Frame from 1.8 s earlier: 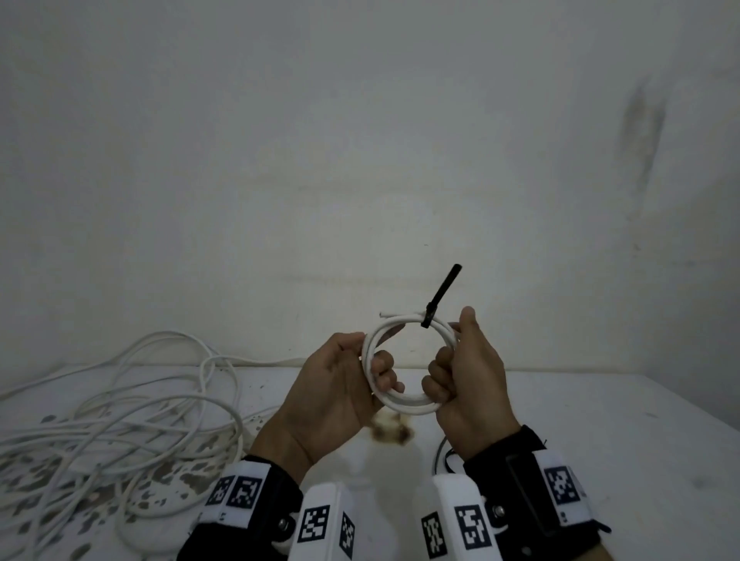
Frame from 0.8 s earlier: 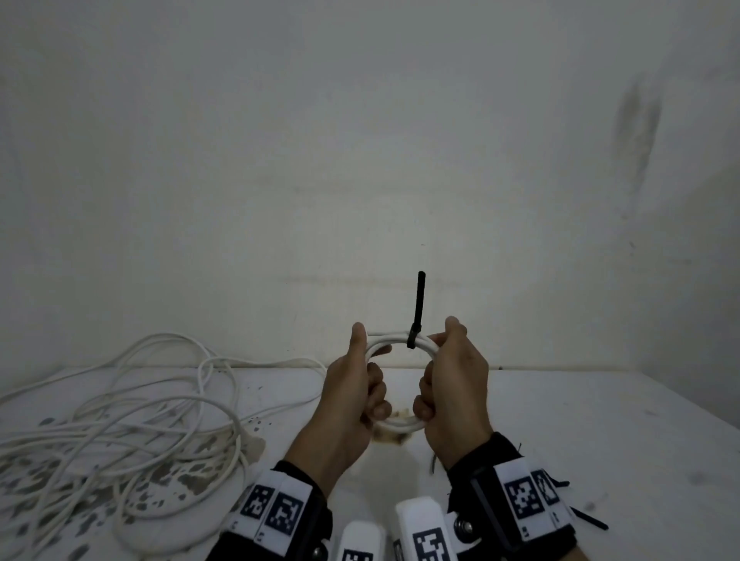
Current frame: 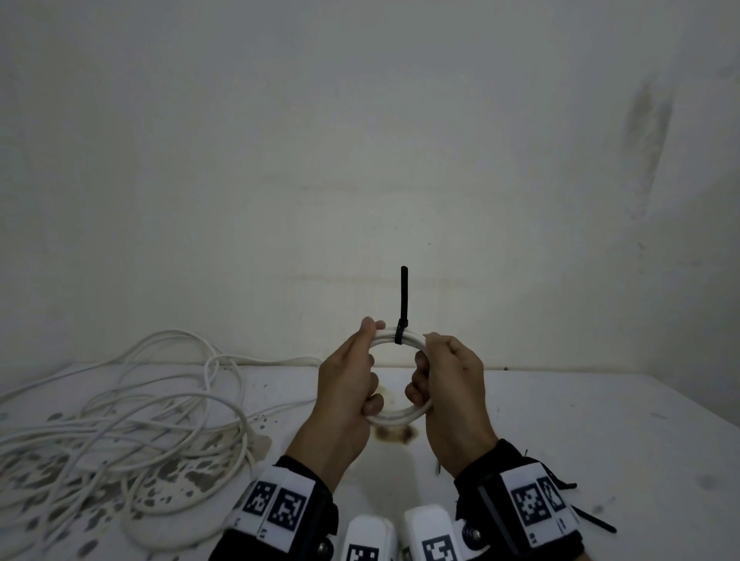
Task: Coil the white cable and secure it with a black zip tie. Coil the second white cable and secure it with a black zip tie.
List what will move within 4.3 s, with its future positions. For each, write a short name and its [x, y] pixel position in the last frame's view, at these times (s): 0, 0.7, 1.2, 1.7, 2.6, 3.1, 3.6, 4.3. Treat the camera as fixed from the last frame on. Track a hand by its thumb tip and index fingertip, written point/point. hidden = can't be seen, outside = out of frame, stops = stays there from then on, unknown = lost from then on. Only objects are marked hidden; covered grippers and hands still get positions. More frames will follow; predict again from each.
white cable coil with black zip tie: [394, 377] [387, 373] [400, 396] [405, 392] [449, 380] [465, 375] stops
left hand: [373, 319]/[390, 326] [345, 322]/[368, 333] [391, 337]/[378, 376] [385, 339]/[369, 368] [425, 386]/[428, 385] [443, 376]/[445, 382] [436, 360]/[433, 366] [276, 342]/[274, 348]
right hand: [430, 338]/[414, 347] [429, 336]/[419, 347] [428, 334]/[427, 360] [446, 327]/[434, 359] [466, 368]/[465, 376] [476, 371]/[481, 375] [493, 351]/[501, 364] [317, 385]/[334, 397]

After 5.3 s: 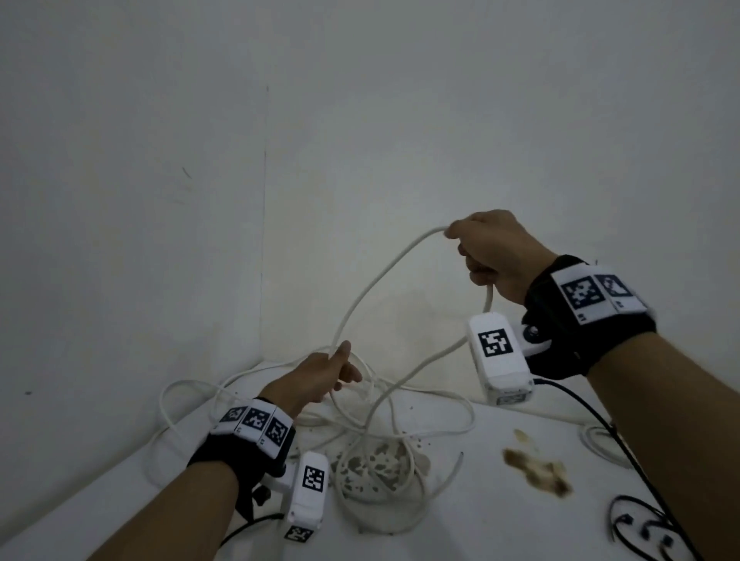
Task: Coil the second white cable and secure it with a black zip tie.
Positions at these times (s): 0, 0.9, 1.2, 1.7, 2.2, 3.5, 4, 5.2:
short white cable: [445, 295] [511, 436] [514, 442] [556, 434] [512, 405] [449, 376] [483, 394] [522, 407]
left hand: [351, 337]/[362, 375] [457, 327]/[474, 325] [469, 347]/[479, 339] [522, 368]/[520, 402] [489, 345]/[472, 375] [390, 323]/[403, 350] [465, 341]/[457, 370] [509, 357]/[492, 374]
right hand: [452, 236]/[454, 239] [518, 425]/[520, 437] [527, 436]/[528, 443] [532, 365]/[555, 384] [544, 363]/[533, 388] [467, 408]/[508, 434] [462, 418]/[488, 438] [530, 375]/[524, 382]

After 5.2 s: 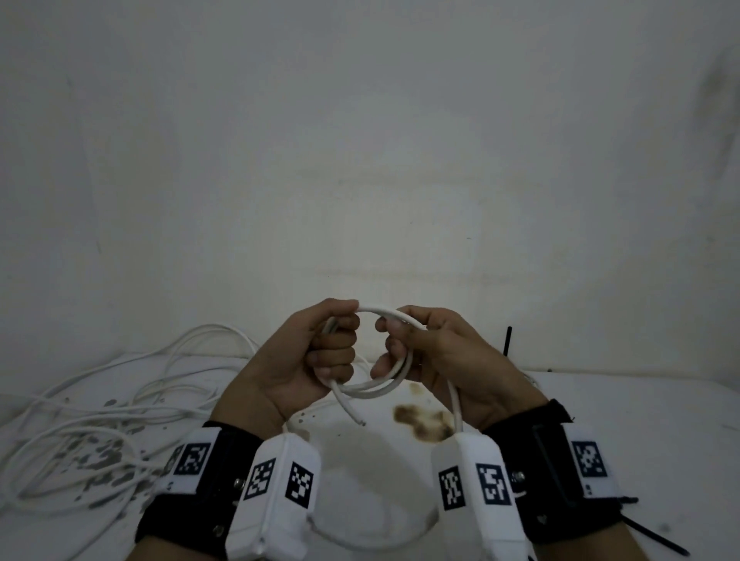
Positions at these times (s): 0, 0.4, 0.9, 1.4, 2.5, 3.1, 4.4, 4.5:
short white cable: [376, 359] [375, 365] [383, 358] [370, 334] [349, 326] [384, 387] [376, 356] [373, 371]
left hand: [360, 301]/[340, 324] [362, 295]/[351, 319] [360, 290]/[345, 318] [315, 281]/[310, 304] [303, 251]/[332, 291] [385, 297]/[378, 336] [356, 275]/[381, 314] [363, 274]/[374, 324]
right hand: [387, 320]/[379, 329] [390, 294]/[391, 328] [403, 293]/[396, 326] [413, 305]/[407, 293] [379, 357]/[367, 339] [370, 326]/[359, 314] [401, 289]/[387, 319] [397, 300]/[385, 324]

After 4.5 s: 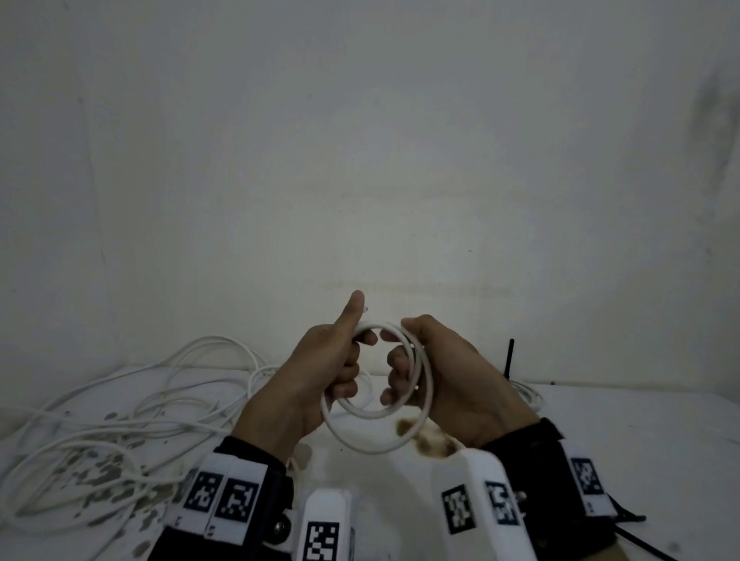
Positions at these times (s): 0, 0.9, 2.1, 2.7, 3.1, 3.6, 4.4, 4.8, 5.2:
short white cable: [377, 385] [390, 383] [382, 395] [379, 362] [354, 341] [354, 352] [357, 420] [349, 417] [356, 415]
left hand: [367, 288]/[378, 338] [383, 328]/[374, 343] [380, 305]/[384, 361] [327, 282]/[336, 326] [309, 293]/[320, 320] [319, 292]/[322, 318] [378, 327]/[374, 375] [356, 321]/[359, 362] [369, 306]/[361, 332]
right hand: [400, 314]/[388, 338] [400, 344]/[400, 341] [405, 323]/[403, 351] [462, 301]/[446, 320] [431, 312]/[422, 320] [408, 316]/[397, 318] [377, 349]/[375, 362] [368, 354]/[357, 343] [370, 342]/[372, 358]

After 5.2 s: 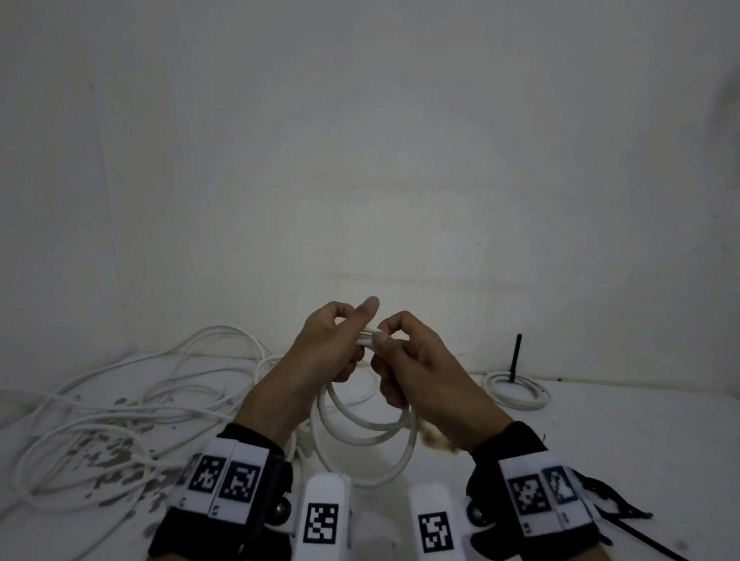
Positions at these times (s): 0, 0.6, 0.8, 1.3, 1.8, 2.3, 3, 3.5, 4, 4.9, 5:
short white cable: [363, 405] [379, 366] [372, 367] [381, 382] [397, 365] [408, 355] [406, 361] [386, 341] [401, 338] [402, 370] [404, 371]
left hand: [378, 296]/[369, 323] [358, 286]/[343, 333] [335, 280]/[340, 344] [333, 283]/[339, 356] [390, 310]/[396, 333] [372, 293]/[374, 336] [377, 305]/[357, 343] [347, 297]/[336, 334] [353, 294]/[375, 314] [385, 322]/[385, 344] [399, 325]/[385, 347]
right hand: [378, 332]/[379, 349] [410, 316]/[412, 330] [399, 318]/[402, 323] [402, 328]/[416, 338] [422, 319]/[422, 334] [460, 291]/[439, 316] [444, 302]/[424, 318] [412, 296]/[407, 332] [420, 315]/[416, 308] [417, 331]/[410, 317] [418, 328]/[409, 315]

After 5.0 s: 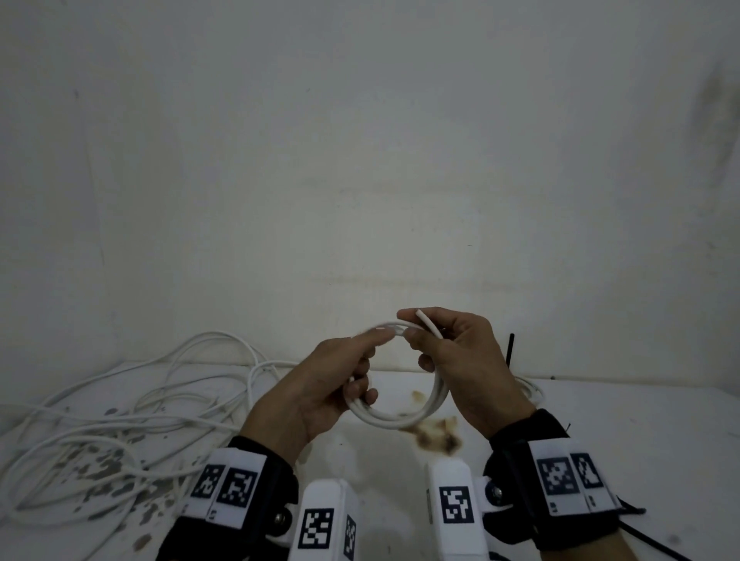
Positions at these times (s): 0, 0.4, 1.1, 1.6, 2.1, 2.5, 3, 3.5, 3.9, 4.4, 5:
short white cable: [395, 374] [358, 337] [345, 359] [358, 355] [353, 369] [361, 363] [398, 337] [386, 341] [399, 385] [398, 399] [393, 396]
left hand: [390, 328]/[376, 350] [326, 307]/[314, 328] [307, 302]/[313, 345] [344, 313]/[335, 341] [350, 306]/[332, 334] [348, 291]/[327, 323] [359, 290]/[347, 336] [347, 283]/[342, 325] [386, 324]/[384, 362] [383, 338]/[388, 366] [381, 313]/[375, 363]
right hand: [409, 330]/[400, 318] [446, 296]/[421, 294] [433, 317]/[420, 315] [394, 314]/[378, 297] [388, 340]/[371, 316] [391, 313]/[371, 322] [433, 297]/[413, 281] [419, 311]/[395, 300] [417, 329]/[391, 329] [410, 343]/[378, 329] [399, 338]/[398, 346]

